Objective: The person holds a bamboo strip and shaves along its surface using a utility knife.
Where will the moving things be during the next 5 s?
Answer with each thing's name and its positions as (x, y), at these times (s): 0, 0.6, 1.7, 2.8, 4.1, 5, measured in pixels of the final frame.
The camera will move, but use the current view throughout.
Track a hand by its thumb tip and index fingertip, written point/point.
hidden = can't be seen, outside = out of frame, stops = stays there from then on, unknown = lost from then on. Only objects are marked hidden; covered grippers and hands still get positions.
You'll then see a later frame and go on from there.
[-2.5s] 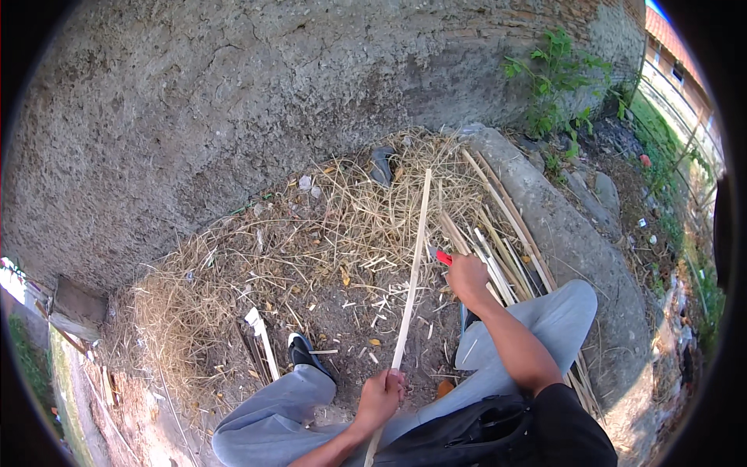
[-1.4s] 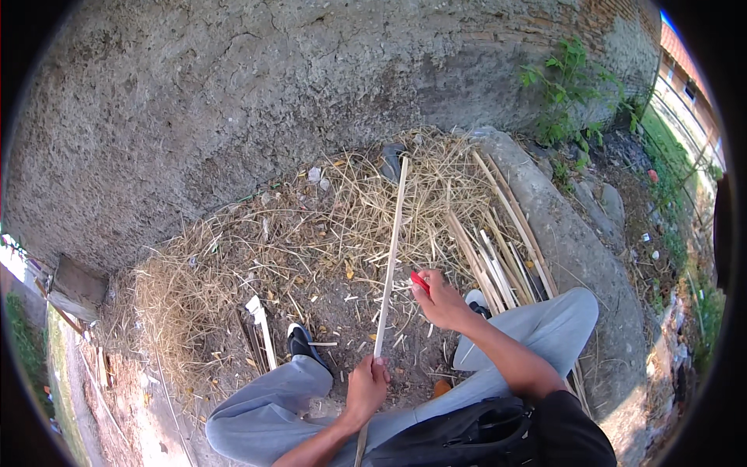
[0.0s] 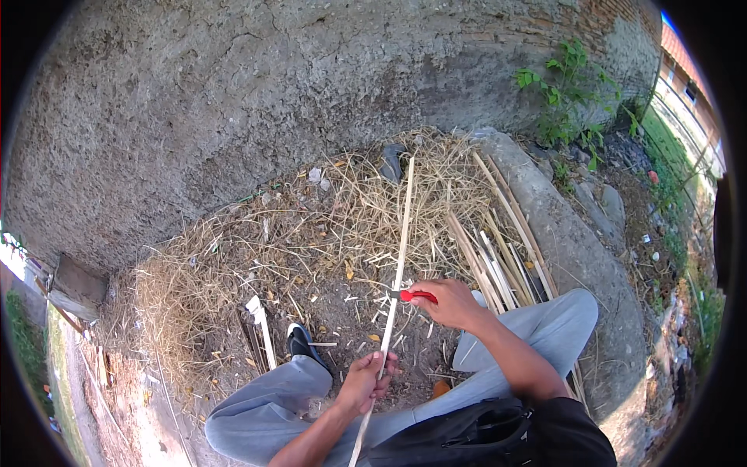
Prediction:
red utility knife: (418, 297) (417, 300) (420, 292) (422, 291) (459, 259) (414, 299)
left hand: (379, 353)/(394, 359) (377, 354)/(385, 369) (379, 363)/(381, 384) (375, 358)/(376, 371) (375, 370)/(373, 373) (369, 360)/(371, 358)
right hand: (413, 303)/(413, 291) (411, 304)/(412, 296) (412, 294)/(416, 293) (417, 289)/(425, 290) (450, 255)/(456, 257) (408, 302)/(415, 300)

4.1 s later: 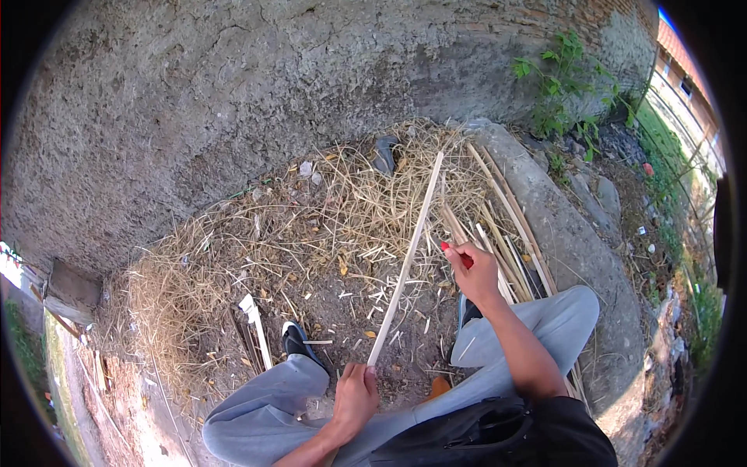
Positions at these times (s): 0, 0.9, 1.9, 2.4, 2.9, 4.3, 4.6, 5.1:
long pale bamboo strip: (396, 300) (391, 297) (386, 304) (391, 308) (364, 279) (413, 309) stops
red utility knife: (456, 255) (411, 297) (411, 290) (422, 273) (462, 244) (454, 268) (453, 269) (446, 271)
left hand: (372, 370)/(370, 374) (366, 360)/(368, 358) (366, 363)/(367, 359) (369, 374)/(369, 372) (342, 367)/(346, 361) (392, 359)/(395, 358) stops
right hand: (448, 251)/(453, 253) (405, 300)/(412, 297) (404, 292)/(409, 289) (420, 274)/(424, 275) (458, 240)/(458, 250) (429, 273)/(430, 261) (427, 272)/(431, 258) (420, 282)/(429, 261)

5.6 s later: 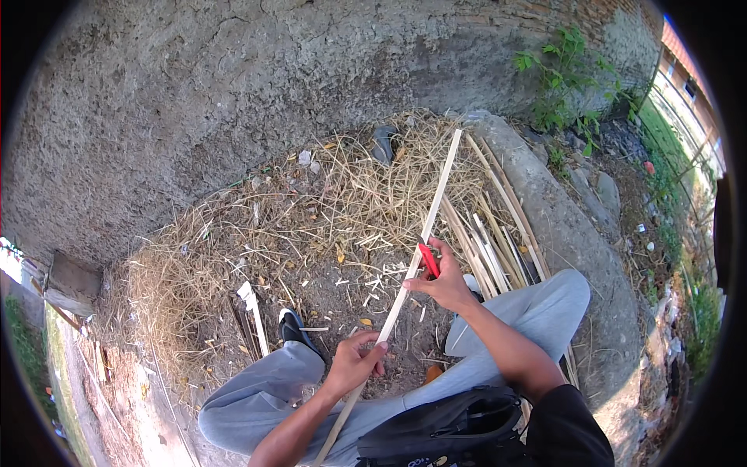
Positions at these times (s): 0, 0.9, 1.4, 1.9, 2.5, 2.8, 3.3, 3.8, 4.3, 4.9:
long pale bamboo strip: (404, 292) (388, 305) (374, 287) (379, 285) (378, 294) (376, 299) (379, 296) (380, 293) (381, 291) (381, 298)
red utility knife: (430, 260) (421, 266) (398, 302) (397, 304) (400, 307) (399, 304) (403, 295) (416, 281) (396, 308) (402, 294)
left hand: (385, 346)/(387, 340) (374, 335)/(389, 341) (365, 331)/(378, 332) (368, 331)/(378, 330) (367, 331)/(378, 335) (368, 331)/(378, 337) (370, 335)/(379, 341) (367, 330)/(374, 335) (367, 330)/(372, 334) (371, 338)/(376, 346)
right hand: (403, 284)/(429, 242) (413, 274)/(423, 245) (398, 307)/(395, 293) (395, 308)/(397, 301) (396, 312)/(401, 307) (395, 308)/(401, 305) (397, 300)/(402, 296) (410, 283)/(416, 280) (392, 311)/(399, 307) (396, 300)/(402, 298)

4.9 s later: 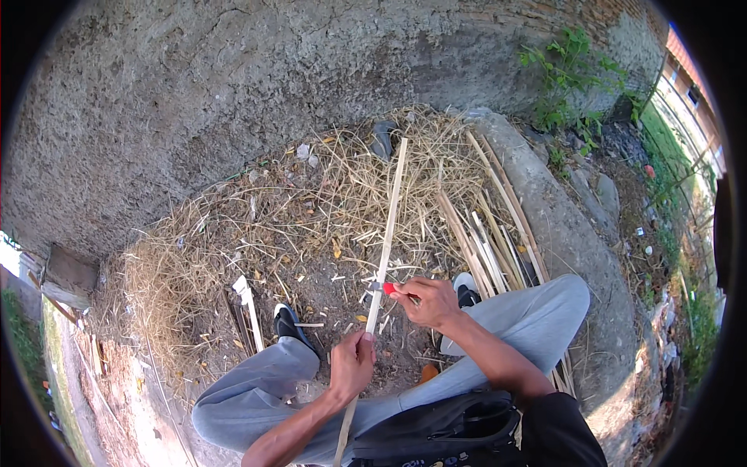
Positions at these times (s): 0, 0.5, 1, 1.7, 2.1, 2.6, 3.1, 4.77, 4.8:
long pale bamboo strip: (377, 295) (395, 294) (377, 284) (386, 274) (392, 272) (390, 280) (386, 289) (379, 291) (379, 291)
red utility knife: (399, 292) (429, 256) (394, 300) (408, 279) (415, 270) (413, 275) (410, 274) (405, 278) (406, 278)
left hand: (367, 336)/(372, 343) (374, 351)/(375, 356) (363, 333)/(368, 339) (366, 335)/(371, 339) (369, 337)/(374, 343) (372, 347)/(375, 349) (372, 343)/(374, 350) (361, 346)/(364, 354) (365, 346)/(367, 354)
right hand: (393, 298)/(399, 295) (422, 258)/(427, 257) (388, 306)/(396, 301) (402, 283)/(408, 278) (408, 274)/(415, 270) (406, 275)/(414, 275) (405, 274)/(411, 274) (401, 281)/(407, 279) (401, 281)/(406, 279)

